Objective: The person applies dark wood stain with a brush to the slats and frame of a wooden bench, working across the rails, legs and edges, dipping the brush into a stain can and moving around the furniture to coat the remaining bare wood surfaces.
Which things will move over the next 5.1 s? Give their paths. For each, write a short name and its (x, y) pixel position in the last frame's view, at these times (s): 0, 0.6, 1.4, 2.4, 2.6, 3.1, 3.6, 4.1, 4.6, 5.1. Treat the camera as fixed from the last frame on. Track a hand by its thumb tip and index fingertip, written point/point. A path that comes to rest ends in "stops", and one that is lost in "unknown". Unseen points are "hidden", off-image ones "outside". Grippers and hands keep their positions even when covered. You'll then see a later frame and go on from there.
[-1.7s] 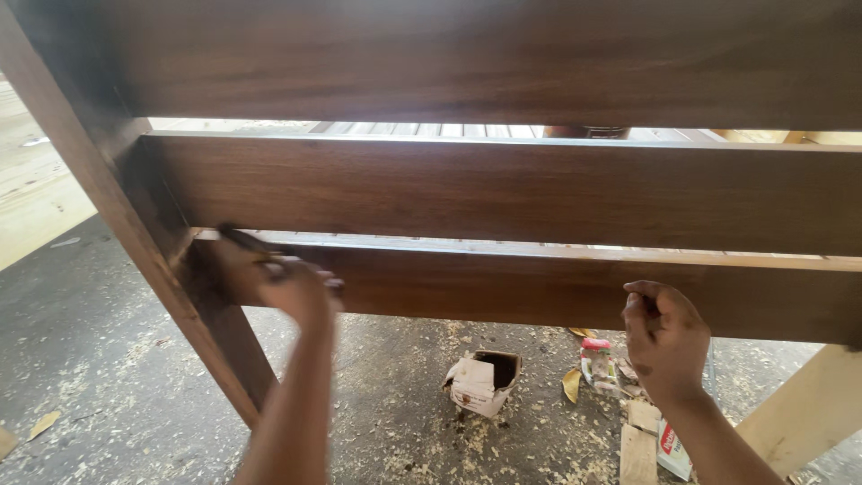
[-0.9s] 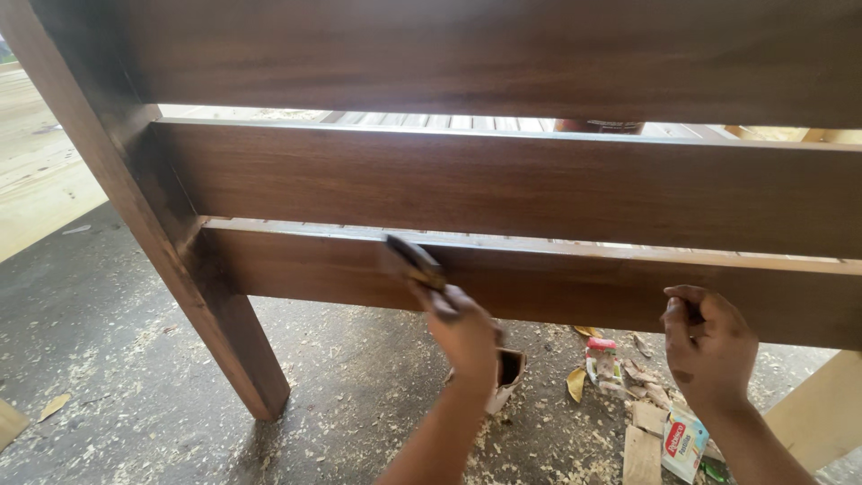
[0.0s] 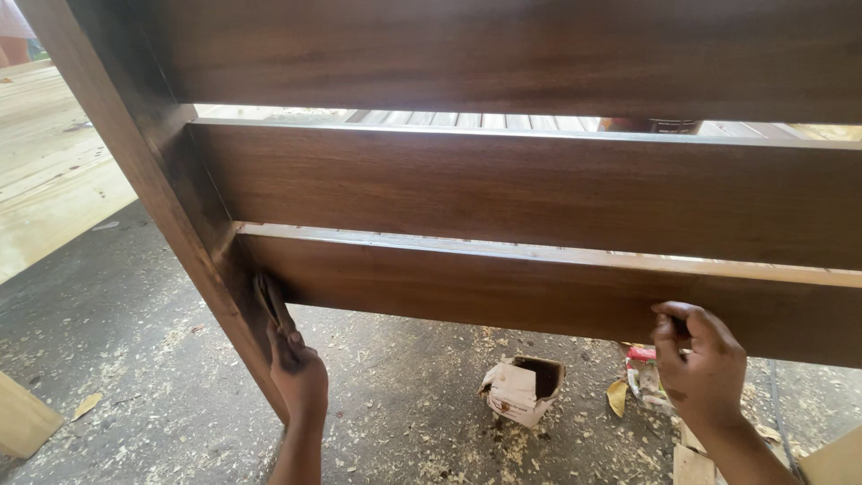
paintbrush: (276, 311) (260, 314) (449, 282) outside outside (859, 282) (517, 250) (137, 156) outside outside
left hand: (293, 338)/(271, 317) (287, 335)/(278, 319) (479, 292)/(441, 284) outside outside (824, 311)/(804, 312) (470, 258)/(469, 262) (159, 220)/(128, 197) (112, 68)/outside outside
right hand: (663, 319)/(660, 310) (701, 310)/(699, 305) outside outside outside outside (782, 311)/(781, 323) (587, 270)/(583, 259) (424, 86)/(421, 69) (340, 27)/(333, 13)

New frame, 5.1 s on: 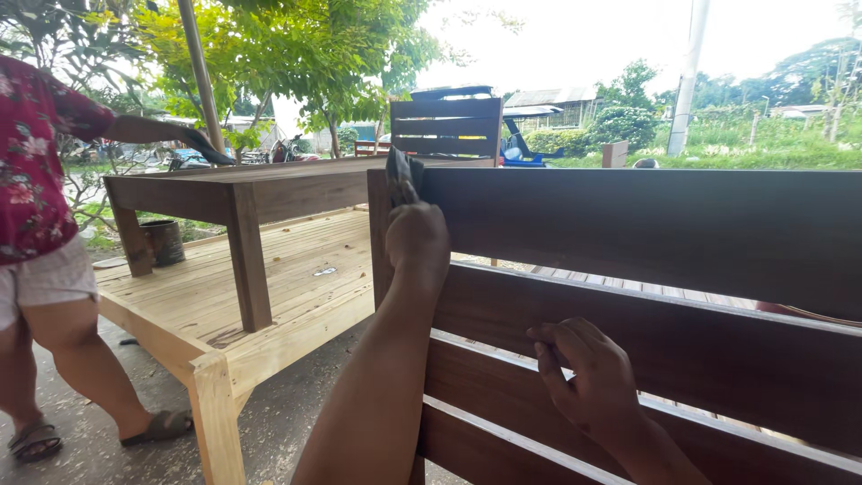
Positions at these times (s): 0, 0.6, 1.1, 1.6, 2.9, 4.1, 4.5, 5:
paintbrush: (403, 185) (409, 289) (400, 264) hidden (407, 281) (403, 378) (403, 373) (416, 443)
left hand: (425, 222)/(407, 217) (426, 329)/(404, 296) (408, 294)/(400, 294) (398, 233)/(399, 233) (423, 324)/(412, 325) (404, 430)/(395, 427) (404, 413)/(401, 418) (414, 460)/(415, 480)
right hand: (542, 344)/(538, 334) (600, 368)/(596, 357) (542, 363)/(539, 355) (537, 369)/(535, 359) (548, 395)/(549, 387) (553, 439)/(548, 430) (547, 461)/(546, 449) outside/(529, 476)

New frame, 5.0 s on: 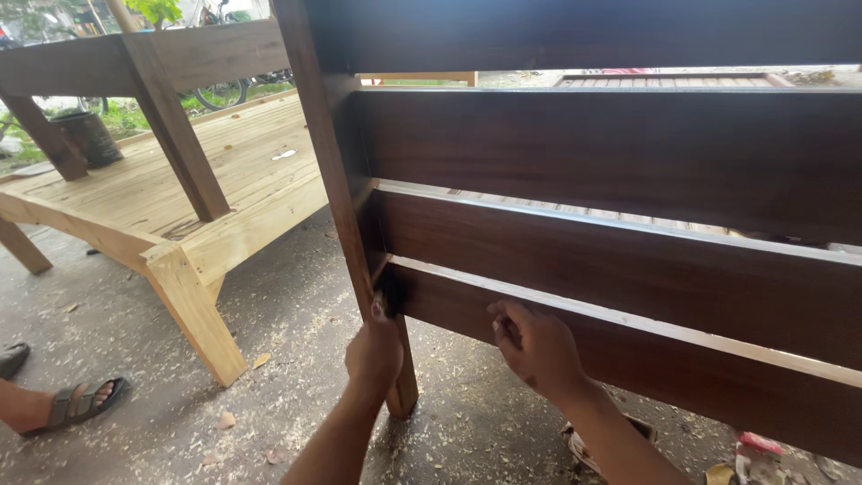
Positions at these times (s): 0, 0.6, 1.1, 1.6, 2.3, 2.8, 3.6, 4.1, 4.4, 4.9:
paintbrush: (382, 300) (373, 268) (388, 345) (382, 293) (383, 350) (403, 399) (421, 390) (428, 391) (415, 419) (416, 411)
left hand: (381, 315)/(385, 333) (394, 311)/(374, 305) (393, 380)/(385, 372) (386, 336)/(370, 321) (388, 362)/(381, 359) (402, 423)/(395, 403) (422, 415)/(405, 397) (437, 412)/(418, 395) (422, 441)/(407, 423) (424, 443)/(410, 423)
right hand: (495, 326)/(492, 313) (498, 317)/(497, 306) (485, 338)/(487, 328) (454, 380)/(453, 370) (493, 378)/(494, 369) (491, 374)/(491, 368) (502, 379)/(504, 374) (496, 383)/(497, 377) (494, 380)/(496, 372) (492, 377)/(492, 369)

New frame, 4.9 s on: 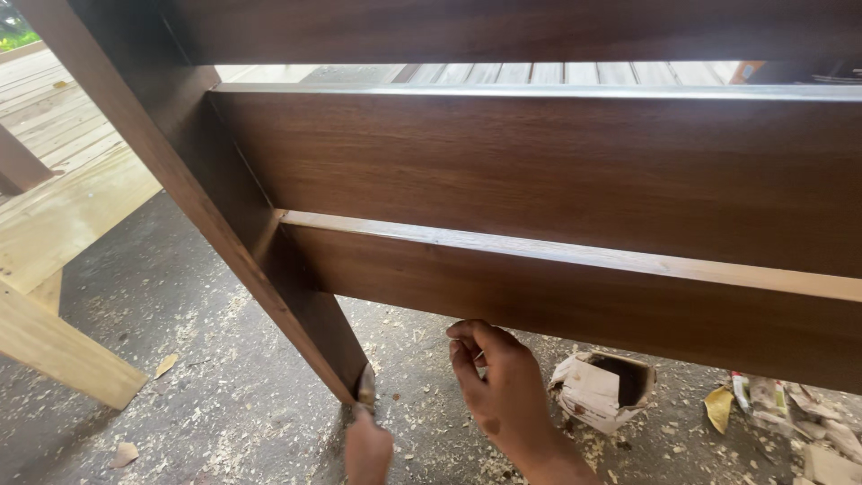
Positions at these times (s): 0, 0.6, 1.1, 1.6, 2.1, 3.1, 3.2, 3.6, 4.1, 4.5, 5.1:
paintbrush: (365, 391) (343, 371) (319, 359) (283, 333) (212, 293) (294, 276) (256, 226) outside hidden outside outside
left hand: (378, 427)/(360, 405) (349, 410)/(341, 385) (315, 400)/(308, 369) (286, 375)/(268, 353) (250, 330)/(249, 319) (332, 264)/(325, 250) (299, 220)/(293, 203) outside outside outside outside
right hand: (451, 356)/(450, 344) (474, 364)/(475, 350) (475, 362)/(475, 352) (406, 335)/(405, 323) (529, 300)/(527, 290) (507, 302)/(509, 291) (504, 290)/(504, 278) (517, 271)/(510, 271) (601, 164)/(580, 164) (790, 152)/(745, 157) unknown

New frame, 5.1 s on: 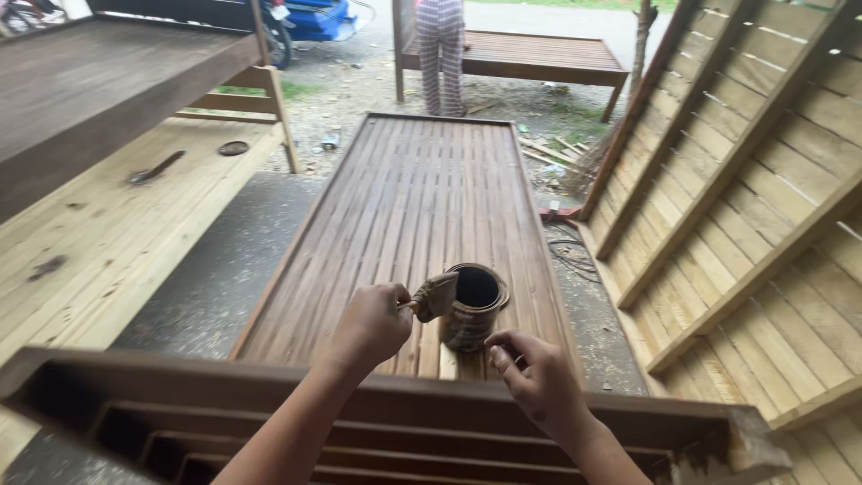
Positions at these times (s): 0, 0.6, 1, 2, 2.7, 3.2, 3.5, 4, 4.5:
paintbrush: (428, 299) (476, 296) (469, 294) (453, 291) (712, 377) (760, 426) outside (674, 467) outside
left hand: (406, 304)/(411, 296) (479, 295)/(468, 294) (469, 327)/(471, 330) (434, 292)/(441, 299) (668, 386)/(650, 389) (732, 457)/(739, 418) outside outside/(644, 484) outside
right hand: (497, 350)/(492, 342) (531, 321)/(534, 327) (560, 331)/(562, 335) (618, 326)/(611, 330) outside outside outside outside outside

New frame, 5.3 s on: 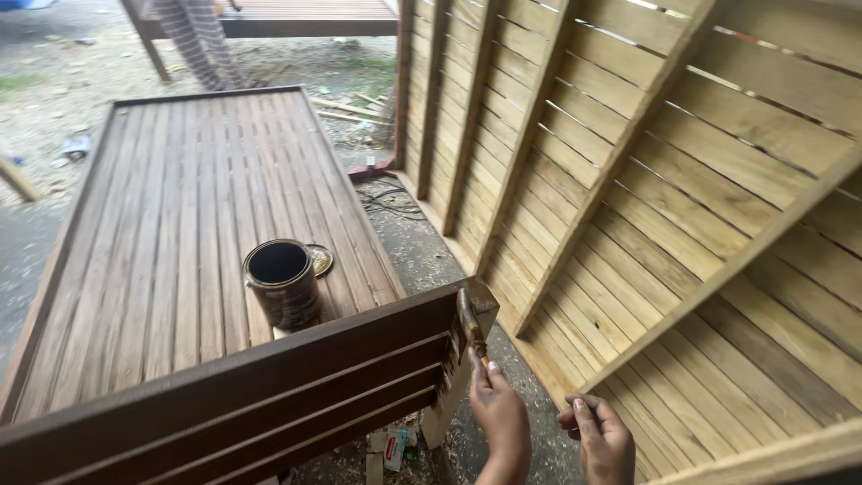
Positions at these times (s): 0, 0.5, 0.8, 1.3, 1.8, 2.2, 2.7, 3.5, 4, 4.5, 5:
paintbrush: (473, 333) (457, 356) (418, 395) (434, 367) (441, 323) (450, 299) (445, 334) (442, 339) (449, 353) (424, 358) (443, 372)
left hand: (499, 370)/(490, 358) (475, 376)/(477, 373) (418, 428)/(404, 409) (411, 380)/(403, 380) (416, 335)/(410, 334) (436, 298)/(432, 303) (427, 315)/(422, 323) (434, 327)/(429, 335) (435, 343)/(433, 350) (436, 355)/(432, 352) (459, 373)/(455, 376)
right hand: (580, 407)/(571, 403) (572, 384)/(562, 383) (558, 380)/(548, 378) (547, 421)/(539, 415) (525, 395)/(518, 390) (535, 339)/(528, 333) (520, 338)/(518, 331) (531, 347)/(528, 339) (523, 358)/(521, 348) (542, 367)/(540, 357) (541, 373)/(536, 363)

